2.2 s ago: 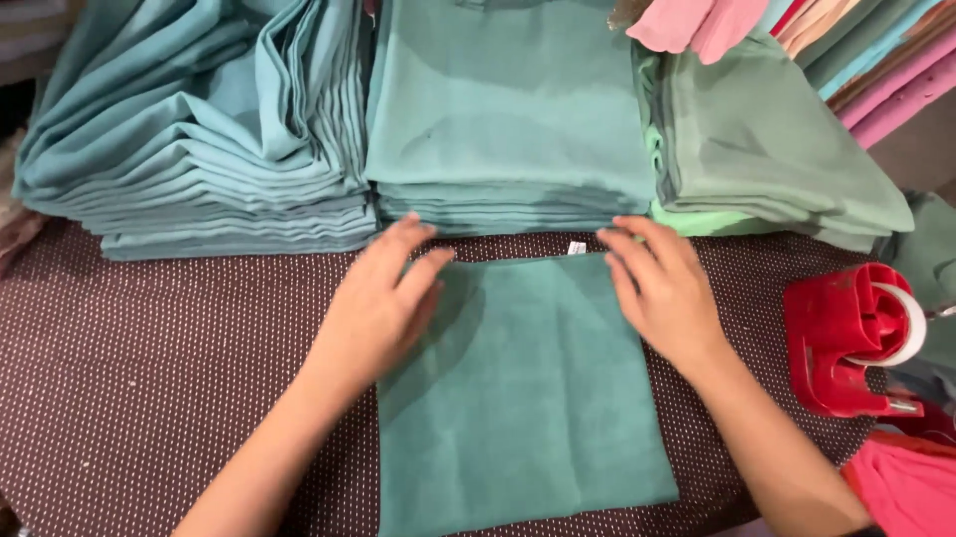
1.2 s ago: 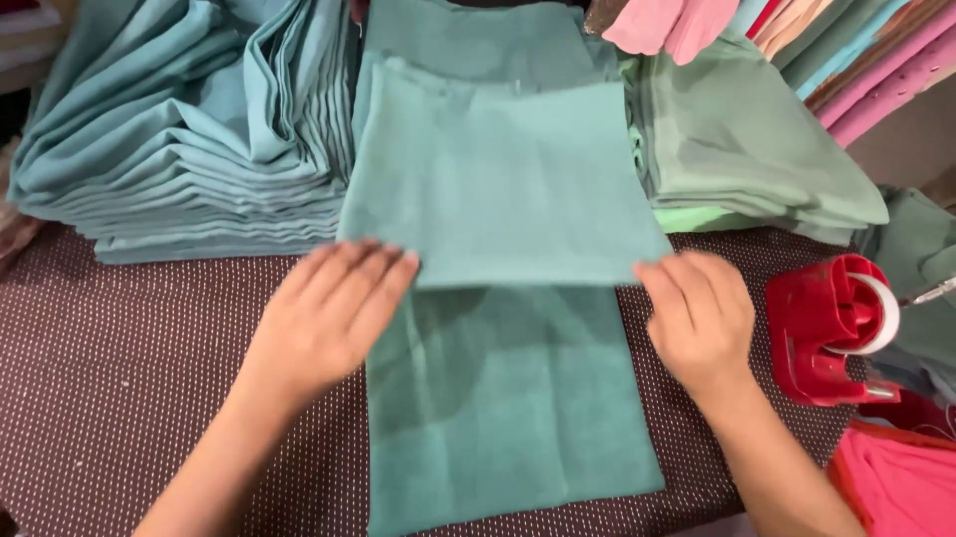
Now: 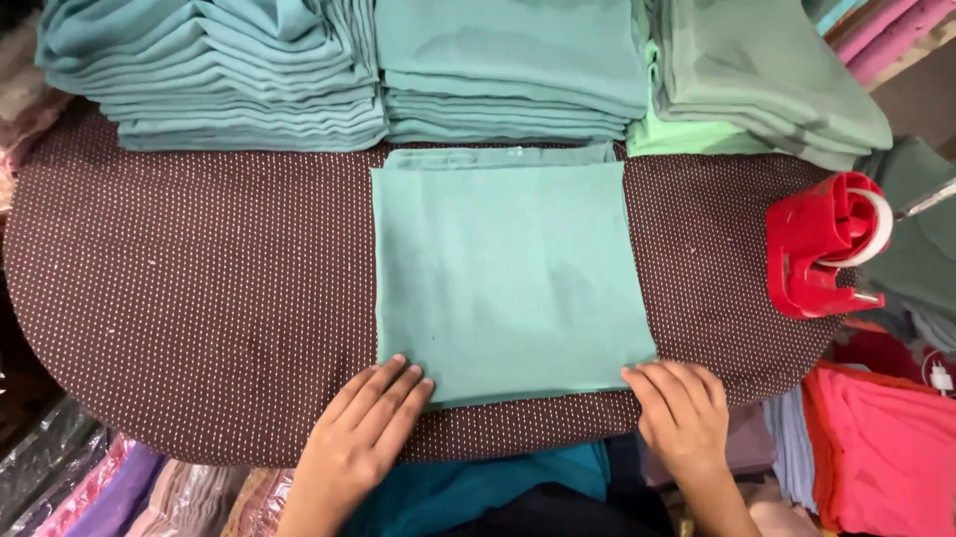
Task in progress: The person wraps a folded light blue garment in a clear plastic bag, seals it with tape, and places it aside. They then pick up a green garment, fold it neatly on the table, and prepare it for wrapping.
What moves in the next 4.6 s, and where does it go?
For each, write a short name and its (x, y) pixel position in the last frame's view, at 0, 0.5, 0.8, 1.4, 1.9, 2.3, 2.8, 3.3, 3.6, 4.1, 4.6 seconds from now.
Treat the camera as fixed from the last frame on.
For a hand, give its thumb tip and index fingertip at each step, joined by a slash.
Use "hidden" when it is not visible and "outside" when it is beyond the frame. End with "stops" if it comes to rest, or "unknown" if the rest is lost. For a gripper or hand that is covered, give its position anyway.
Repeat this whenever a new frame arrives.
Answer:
folded light teal cloth: (508, 27) (508, 27) (508, 27) (508, 27) outside outside (500, 246) (506, 266) (505, 277) stops
left hand: (408, 414)/(427, 379) (430, 389)/(423, 345) (509, 343)/(496, 264) (460, 200)/(455, 169) (421, 81)/(414, 64) (409, 49)/(405, 41) (394, 350)/(415, 331) (393, 404)/(417, 373) (396, 425)/(419, 391) (353, 287)/(345, 263) (389, 191)/(378, 185)
right hand: (652, 383)/(626, 372) (638, 386)/(627, 367) (551, 319)/(557, 258) (566, 230)/(558, 198) (611, 94)/(607, 84) (663, 91)/(652, 77) (658, 344)/(629, 321) (638, 372)/(627, 361) (638, 381)/(632, 372) (632, 276)/(637, 262) (614, 173)/(628, 166)

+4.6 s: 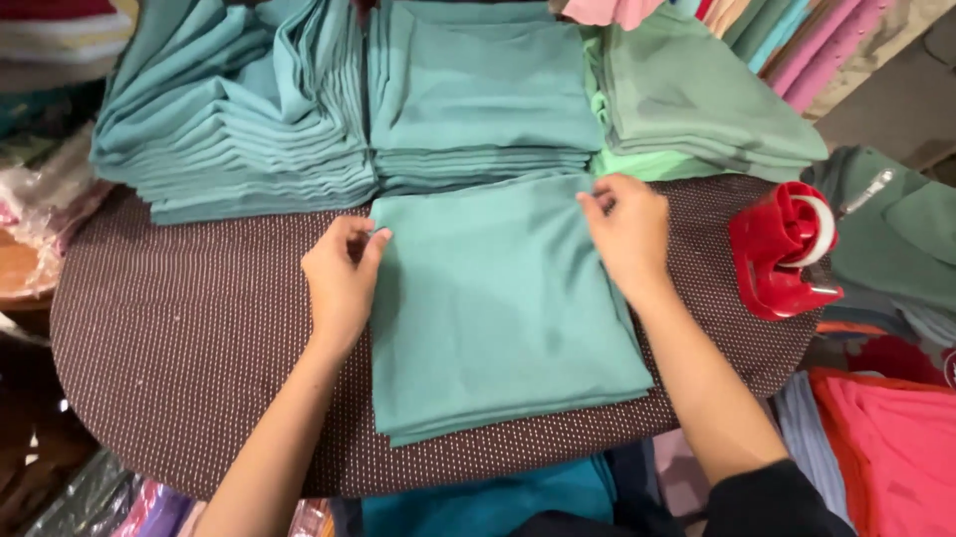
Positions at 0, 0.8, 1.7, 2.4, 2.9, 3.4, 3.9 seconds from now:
folded light teal cloth: (481, 78) (481, 78) (481, 78) (481, 78) (479, 70) (485, 64) (496, 297)
left hand: (383, 233)/(373, 229) (402, 387)/(378, 365) (388, 431)/(356, 405) (449, 308)/(441, 296) (406, 153)/(408, 130) (380, 109)/(384, 97) (404, 393)/(424, 370)
right hand: (582, 200)/(593, 193) (546, 389)/(524, 328) (605, 401)/(590, 370) (579, 209)/(570, 185) (570, 136)/(554, 109) (602, 98)/(583, 75) (628, 335)/(605, 315)

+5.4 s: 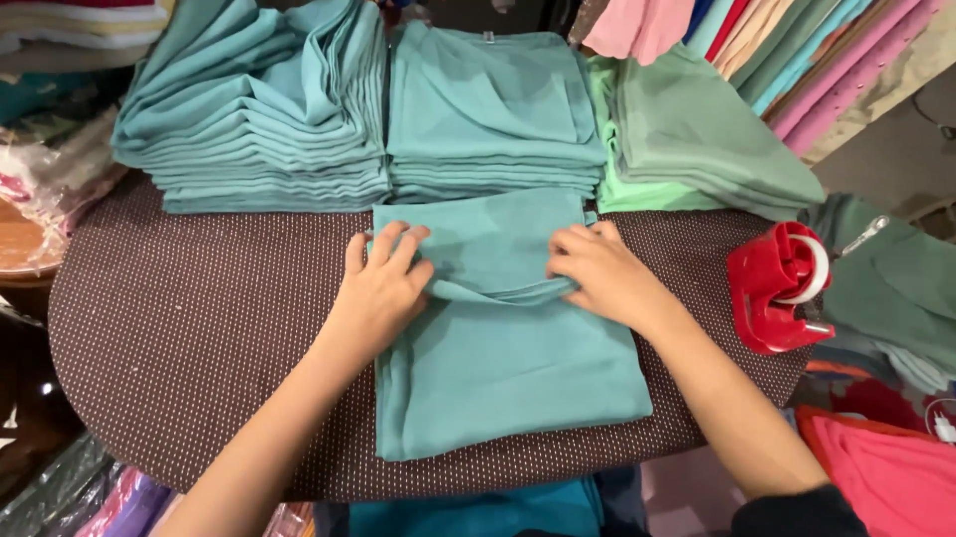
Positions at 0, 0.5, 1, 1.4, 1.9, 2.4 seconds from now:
folded light teal cloth: (508, 351) (502, 297) (498, 298) (504, 311) (504, 330) (499, 338)
left hand: (418, 291)/(416, 275) (408, 240)/(397, 188) (436, 422)/(428, 402) (387, 433)/(413, 406) (398, 468)/(418, 434) (425, 461)/(412, 433)
right hand: (563, 295)/(551, 273) (553, 224)/(547, 174) (608, 395)/(597, 371) (649, 410)/(623, 385) (638, 426)/(615, 403) (652, 417)/(627, 391)

